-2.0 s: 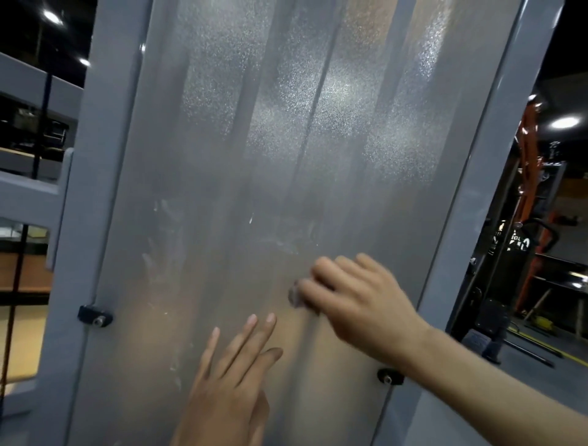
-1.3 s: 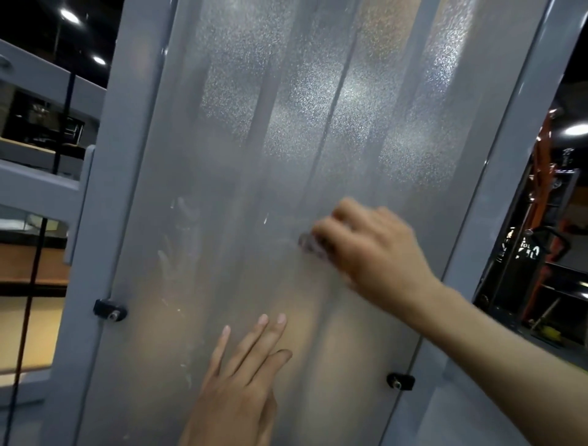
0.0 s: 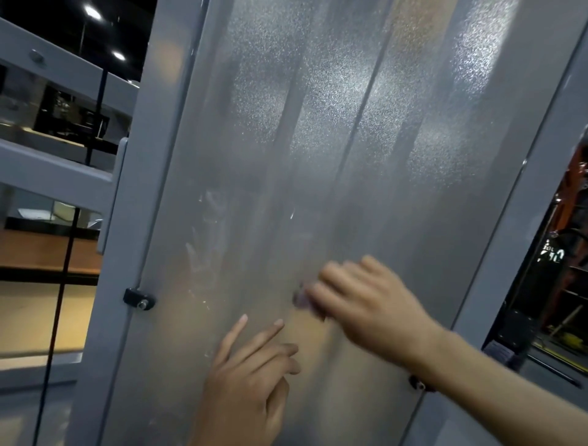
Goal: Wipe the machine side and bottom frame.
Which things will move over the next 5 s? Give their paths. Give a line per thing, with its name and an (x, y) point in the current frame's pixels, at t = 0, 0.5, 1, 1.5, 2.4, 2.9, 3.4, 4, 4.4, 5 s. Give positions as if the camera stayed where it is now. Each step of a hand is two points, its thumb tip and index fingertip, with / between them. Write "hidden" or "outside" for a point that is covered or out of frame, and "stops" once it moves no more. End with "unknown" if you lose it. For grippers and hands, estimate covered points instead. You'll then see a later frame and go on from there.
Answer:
small purple cloth: (303, 298) (290, 313) (291, 270) (284, 248) (284, 180) (278, 182) (240, 257) (257, 177) (246, 162) (209, 177)
left hand: (274, 374)/(297, 379) (272, 371)/(292, 382) (271, 365)/(290, 380) (263, 366)/(286, 375) (239, 366)/(261, 376) (235, 372)/(258, 378) (205, 406)/(243, 385) (148, 413)/(183, 332) (142, 407)/(173, 303) (134, 395)/(155, 301)
right hand: (318, 286)/(322, 293) (301, 298)/(307, 307) (307, 264)/(304, 263) (296, 246)/(293, 242) (291, 176)/(293, 172) (286, 179)/(290, 173) (256, 253)/(260, 251) (267, 175)/(280, 172) (255, 141)/(273, 154) (223, 157)/(232, 171)

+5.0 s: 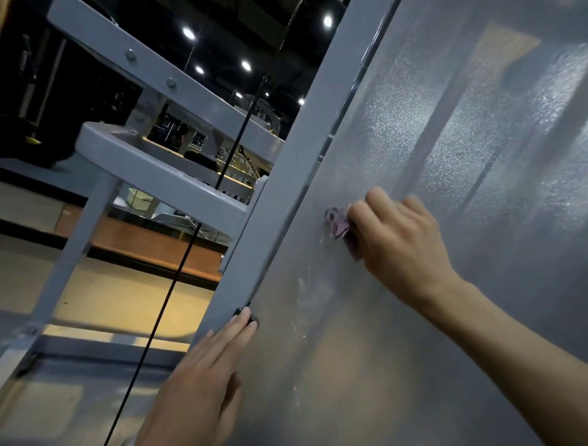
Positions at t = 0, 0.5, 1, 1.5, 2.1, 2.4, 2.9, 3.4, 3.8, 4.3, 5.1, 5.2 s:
small purple cloth: (340, 225) (316, 221) (303, 204) (300, 220) (258, 302) (273, 266) (240, 317) (250, 326) (239, 320) (225, 354) (251, 396) (259, 405)
left hand: (230, 413)/(260, 327) (231, 415)/(260, 327) (232, 388)/(262, 317) (231, 421)/(261, 327) (235, 382)/(264, 323) (230, 384)/(254, 347) (215, 375)/(238, 354) (213, 367)/(227, 359) (203, 370)/(220, 363) (188, 371)/(209, 355) (270, 417)/(251, 403) (268, 426)/(257, 412)
right hand: (357, 210)/(363, 224) (336, 203)/(338, 220) (319, 195)/(325, 203) (317, 205)/(322, 220) (277, 281)/(282, 297) (297, 253)/(299, 267) (269, 306)/(262, 317) (272, 327)/(272, 328) (262, 336)/(260, 327) (256, 384)/(242, 358) (252, 412)/(258, 408) (256, 419)/(248, 411)

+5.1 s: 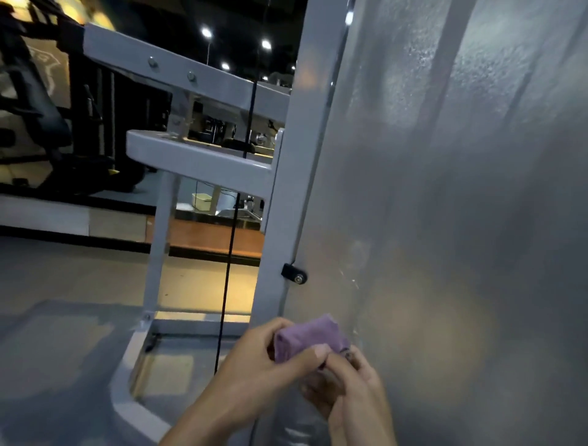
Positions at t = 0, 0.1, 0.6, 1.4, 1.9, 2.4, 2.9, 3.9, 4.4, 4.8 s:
small purple cloth: (309, 337) (316, 343) (342, 338) (377, 283) (390, 257) (384, 226) (371, 210) (433, 285) (466, 342) (482, 385)
left hand: (324, 350)/(310, 343) (325, 359)/(316, 350) (349, 357)/(349, 335) (377, 280)/(365, 275) (397, 251)/(376, 249) (384, 221)/(374, 219) (351, 204)/(363, 201) (427, 279)/(426, 280) (477, 335)/(458, 332) (500, 382)/(471, 377)
right hand: (314, 352)/(318, 348) (314, 354)/(309, 351) (347, 376)/(333, 346) (376, 340)/(380, 352) (412, 354)/(414, 362) (416, 359)/(418, 369) (404, 359)/(410, 370) (524, 408)/(519, 391) (551, 430)/(580, 429) (571, 445)/outside

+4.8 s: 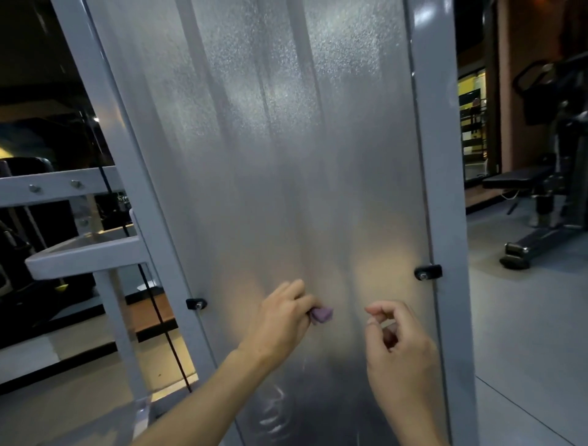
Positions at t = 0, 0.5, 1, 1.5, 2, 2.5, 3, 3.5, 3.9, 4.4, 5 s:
small purple cloth: (321, 315) (347, 320) (367, 318) (378, 320) (416, 298) (432, 268) (423, 267) (413, 272) (285, 305) (215, 310) (195, 328)
left hand: (324, 307)/(319, 313) (349, 315)/(347, 318) (369, 316)/(363, 318) (384, 314)/(375, 320) (413, 294)/(412, 297) (422, 255)/(425, 254) (406, 267)/(415, 264) (396, 275)/(400, 267) (290, 308)/(275, 311) (217, 314)/(210, 316) (198, 326)/(190, 331)
right hand: (369, 323)/(366, 315) (393, 330)/(389, 322) (410, 332)/(405, 326) (413, 330)/(407, 323) (414, 333)/(410, 323) (417, 329)/(411, 320) (413, 330)/(408, 323) (390, 337)/(386, 329) (349, 345)/(345, 342) (308, 353)/(303, 347) (298, 355)/(292, 353)

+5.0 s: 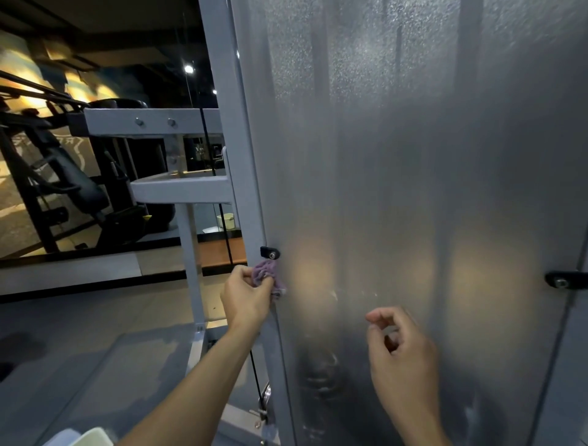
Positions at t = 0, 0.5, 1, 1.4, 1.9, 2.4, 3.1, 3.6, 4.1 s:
small purple cloth: (267, 275) (272, 283) (275, 278) (272, 286) (269, 273) (268, 271) (272, 291) (276, 288) (288, 265)
left hand: (270, 274)/(264, 276) (276, 282)/(271, 285) (279, 276)/(275, 281) (276, 282)/(272, 286) (270, 271)/(268, 274) (269, 269)/(271, 274) (274, 295)/(272, 294) (276, 297)/(283, 279) (291, 272)/(288, 257)
right hand: (372, 330)/(369, 326) (358, 327)/(355, 322) (358, 327)/(354, 322) (366, 329)/(363, 324) (364, 330)/(360, 325) (361, 330)/(357, 325) (361, 330)/(357, 324) (358, 332)/(355, 327) (346, 331)/(342, 327)

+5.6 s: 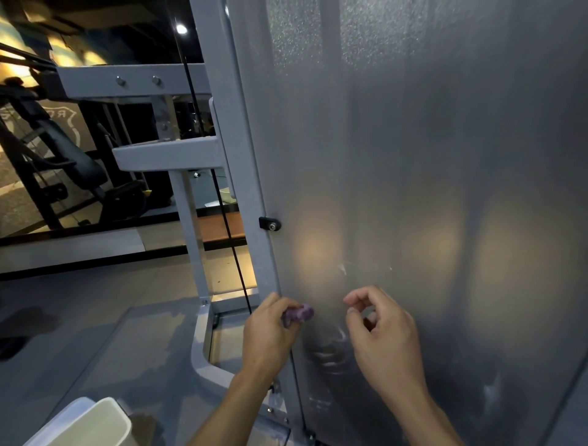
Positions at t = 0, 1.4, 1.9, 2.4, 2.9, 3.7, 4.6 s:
small purple cloth: (298, 315) (304, 286) (308, 280) (317, 292) (318, 245) (333, 284) (345, 249)
left hand: (307, 316)/(303, 309) (311, 292)/(307, 280) (317, 282)/(312, 275) (327, 297)/(322, 290) (322, 247)/(319, 241) (346, 285)/(337, 282) (356, 251)/(347, 246)
right hand: (354, 314)/(348, 309) (359, 318)/(353, 315) (353, 318)/(349, 315) (351, 315)/(345, 312) (360, 315)/(354, 310) (365, 314)/(361, 310) (396, 298)/(391, 296)

